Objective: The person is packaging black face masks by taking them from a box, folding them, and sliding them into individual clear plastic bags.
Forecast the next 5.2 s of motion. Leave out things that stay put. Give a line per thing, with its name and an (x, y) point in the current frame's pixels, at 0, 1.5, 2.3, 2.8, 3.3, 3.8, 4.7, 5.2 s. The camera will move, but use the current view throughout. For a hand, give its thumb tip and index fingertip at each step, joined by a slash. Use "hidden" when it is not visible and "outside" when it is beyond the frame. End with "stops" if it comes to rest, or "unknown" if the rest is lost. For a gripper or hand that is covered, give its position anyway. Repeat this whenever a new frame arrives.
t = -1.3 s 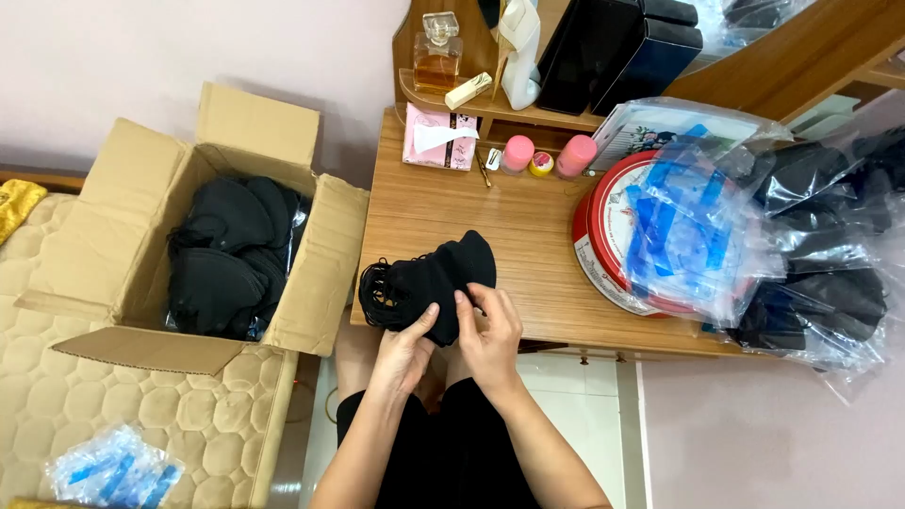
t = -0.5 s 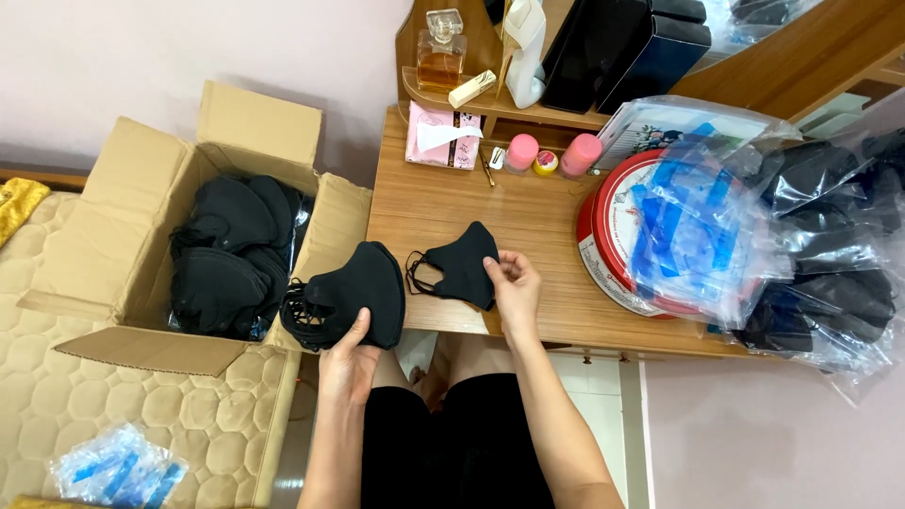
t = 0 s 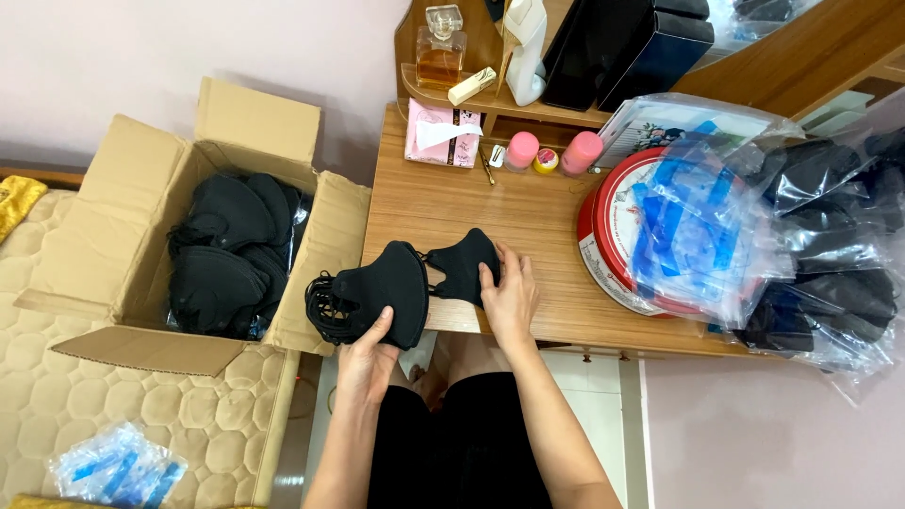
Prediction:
stack of black face masks: (373, 297) (423, 294) (415, 300) (355, 302) (350, 301) (384, 299) (420, 297) (429, 300)
black face mask: (465, 267) (481, 255) (481, 255) hidden hidden hidden hidden hidden
black face mask: hidden hidden (433, 296) (477, 248) (461, 264) (469, 269) (482, 257) (482, 257)
left hand: (386, 306)/(376, 288) (445, 303)/(426, 289) (443, 307)/(426, 288) (370, 310)/(355, 289) (364, 312)/(349, 291) (398, 311)/(382, 289) (434, 308)/(422, 290) (452, 309)/(433, 291)
right hand: (486, 266)/(499, 245) (465, 297)/(478, 262) (466, 300)/(466, 297) (511, 247)/(516, 244) (486, 261)/(493, 258) (490, 271)/(502, 262) (491, 282)/(489, 267) (472, 297)/(485, 261)

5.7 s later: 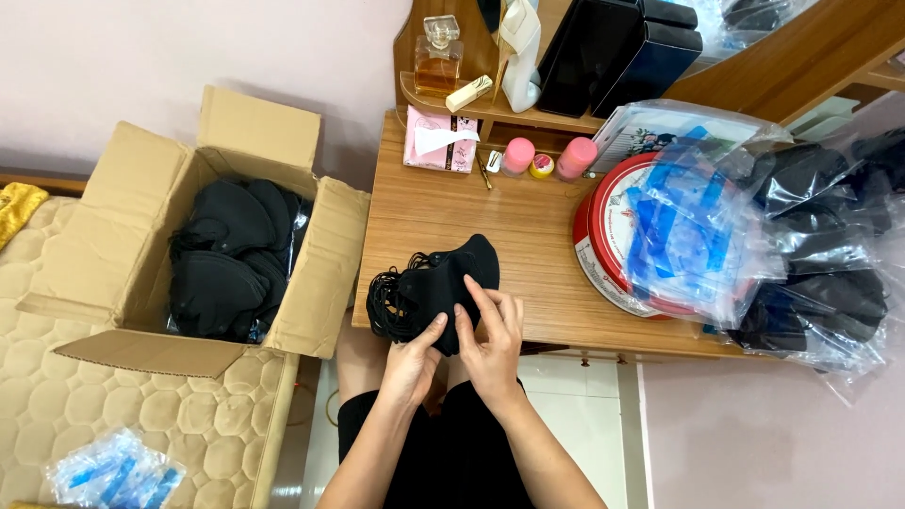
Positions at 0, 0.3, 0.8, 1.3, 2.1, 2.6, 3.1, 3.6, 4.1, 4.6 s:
stack of black face masks: (424, 304) (418, 304) (400, 308) (345, 309) (376, 309) (387, 308) (408, 301) (420, 303) (419, 305) (415, 309)
black face mask: hidden (434, 298) (463, 275) (457, 255) (465, 270) (466, 272) (478, 258) stops
left hand: (448, 310)/(427, 292) (445, 312)/(428, 295) (425, 319)/(408, 303) (361, 320)/(343, 300) (393, 322)/(377, 301) (403, 321)/(391, 302) (428, 319)/(411, 302) (443, 316)/(420, 297) stops
right hand: (460, 305)/(466, 275) (458, 311)/(461, 296) (493, 282)/(488, 277) (481, 264)/(490, 256) (485, 275)/(494, 271) (482, 278)/(501, 260) (486, 285)/(493, 264) (459, 307)/(474, 271) (456, 308)/(473, 270) (451, 316)/(467, 281)

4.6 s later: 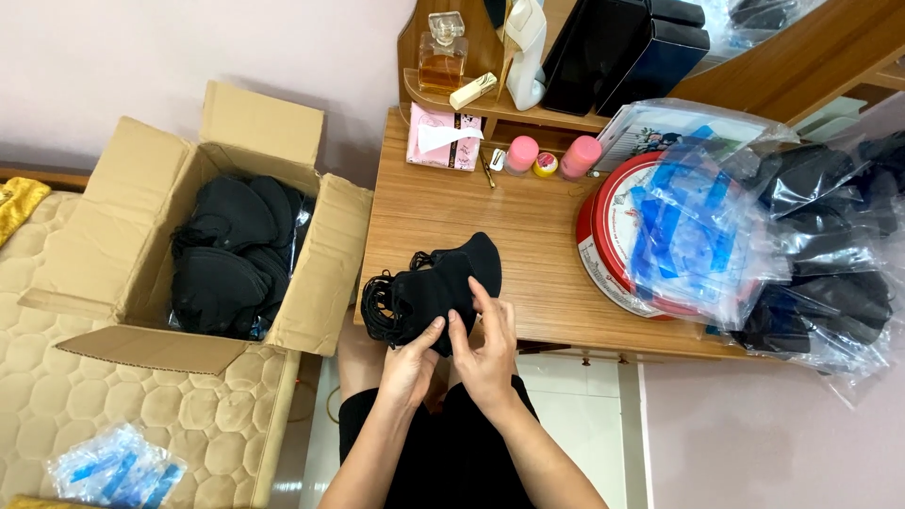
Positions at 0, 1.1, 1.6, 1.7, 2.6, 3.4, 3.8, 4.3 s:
stack of black face masks: (417, 307) (341, 310) (371, 308) (378, 306) (416, 301) stops
black face mask: (436, 298) (457, 259) (468, 269) (470, 268) (483, 256) stops
left hand: (446, 312)/(424, 290) (358, 320)/(335, 297) (388, 320)/(364, 296) (393, 321)/(369, 296) (431, 316)/(411, 292) (447, 315)/(422, 290) stops
right hand: (454, 314)/(469, 280) (481, 264)/(488, 257) (489, 275)/(498, 263) (489, 275)/(501, 260) (498, 280)/(498, 267) (469, 307)/(479, 272) (468, 307)/(481, 270) (466, 309)/(471, 278)

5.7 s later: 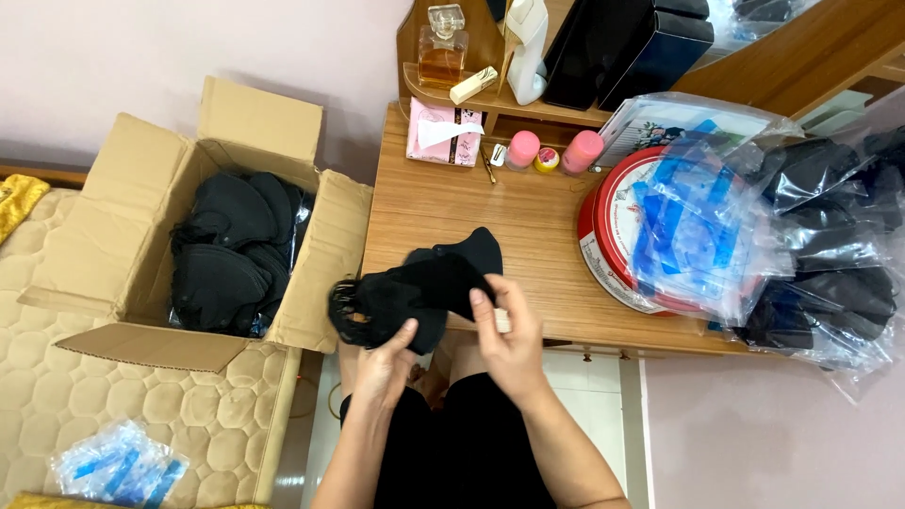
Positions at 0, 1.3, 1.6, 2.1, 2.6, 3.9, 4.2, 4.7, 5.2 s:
stack of black face masks: (387, 311) (394, 302) (404, 300) (419, 299) (422, 300) (343, 304) (353, 304) (388, 300) (407, 300)
black face mask: (445, 284) (470, 265) (473, 262) (484, 249) (484, 249) hidden hidden hidden hidden
black face mask: hidden hidden hidden hidden (437, 296) (474, 249) (465, 259) (471, 264) (475, 261)
left hand: (412, 320)/(391, 293) (409, 322)/(384, 293) (420, 319)/(395, 292) (438, 315)/(413, 287) (444, 314)/(417, 285) (361, 317)/(335, 293) (371, 318)/(346, 295) (402, 317)/(379, 292) (423, 318)/(400, 293)
right hand: (478, 291)/(476, 281) (488, 268)/(506, 252) (492, 268)/(512, 248) (470, 296)/(473, 267) (467, 300)/(480, 266) (510, 250)/(513, 241) (489, 263)/(495, 256) (492, 270)/(504, 255) (492, 269)/(508, 252)

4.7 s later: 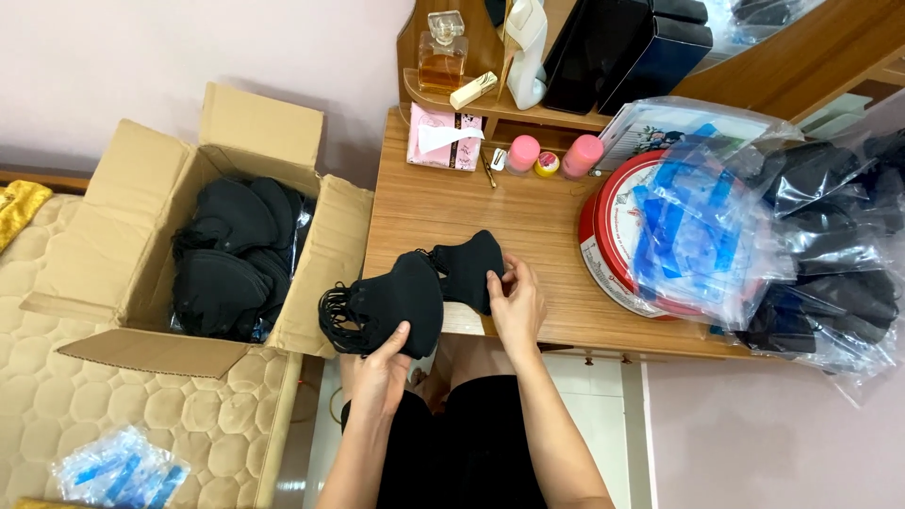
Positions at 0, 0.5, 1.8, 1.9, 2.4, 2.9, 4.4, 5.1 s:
stack of black face masks: (389, 305) (408, 305) (416, 306) (416, 306) (411, 306) (352, 312) (412, 305) (424, 304)
black face mask: hidden hidden (433, 300) (434, 300) (431, 298) (470, 264) (479, 265) (485, 256)
left hand: (403, 323)/(380, 297) (423, 324)/(400, 298) (444, 318)/(418, 291) (443, 318)/(419, 292) (440, 320)/(416, 292) (372, 326)/(346, 299) (430, 325)/(403, 296) (446, 321)/(421, 294)
right hand: (492, 275)/(504, 260) (492, 274)/(508, 257) (464, 315)/(457, 290) (462, 316)/(455, 293) (459, 320)/(461, 304) (503, 275)/(505, 267) (496, 276)/(509, 257) (464, 311)/(479, 280)

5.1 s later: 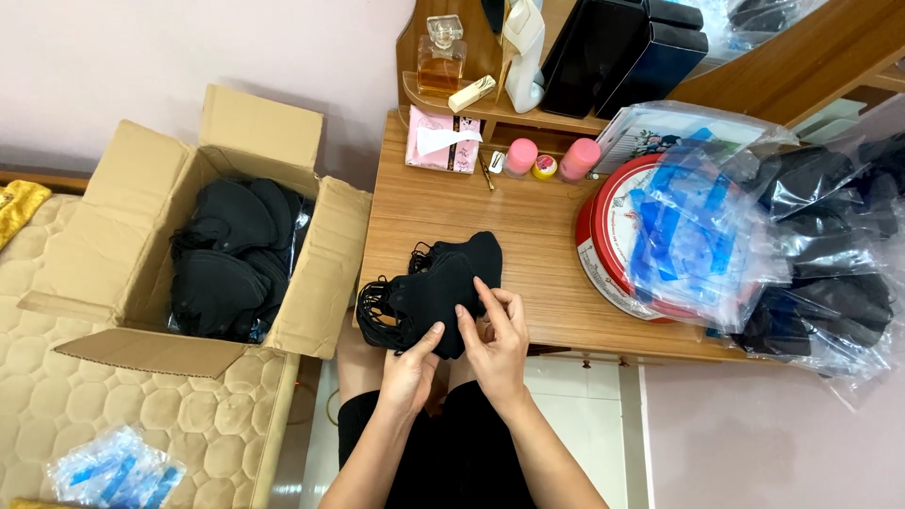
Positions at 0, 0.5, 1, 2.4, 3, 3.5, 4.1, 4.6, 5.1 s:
stack of black face masks: (421, 304) (420, 306) (417, 306) (341, 313) (374, 309) (403, 309) (426, 307) (433, 315) (436, 306)
black face mask: (436, 300) (436, 302) (434, 300) (458, 259) (467, 268) (474, 266) (494, 263) stops
left hand: (443, 321)/(419, 294) (445, 322)/(418, 295) (442, 324)/(419, 298) (361, 323)/(347, 304) (392, 329)/(363, 297) (417, 328)/(405, 301) (446, 328)/(432, 294) (461, 329)/(425, 297) (465, 324)/(429, 291)
right hand: (461, 310)/(477, 280) (461, 310)/(473, 284) (458, 314)/(469, 288) (489, 262)/(494, 256) (490, 270)/(496, 258) (498, 270)/(511, 249) (466, 332)/(487, 294) (476, 342)/(501, 295) (477, 337)/(506, 282)

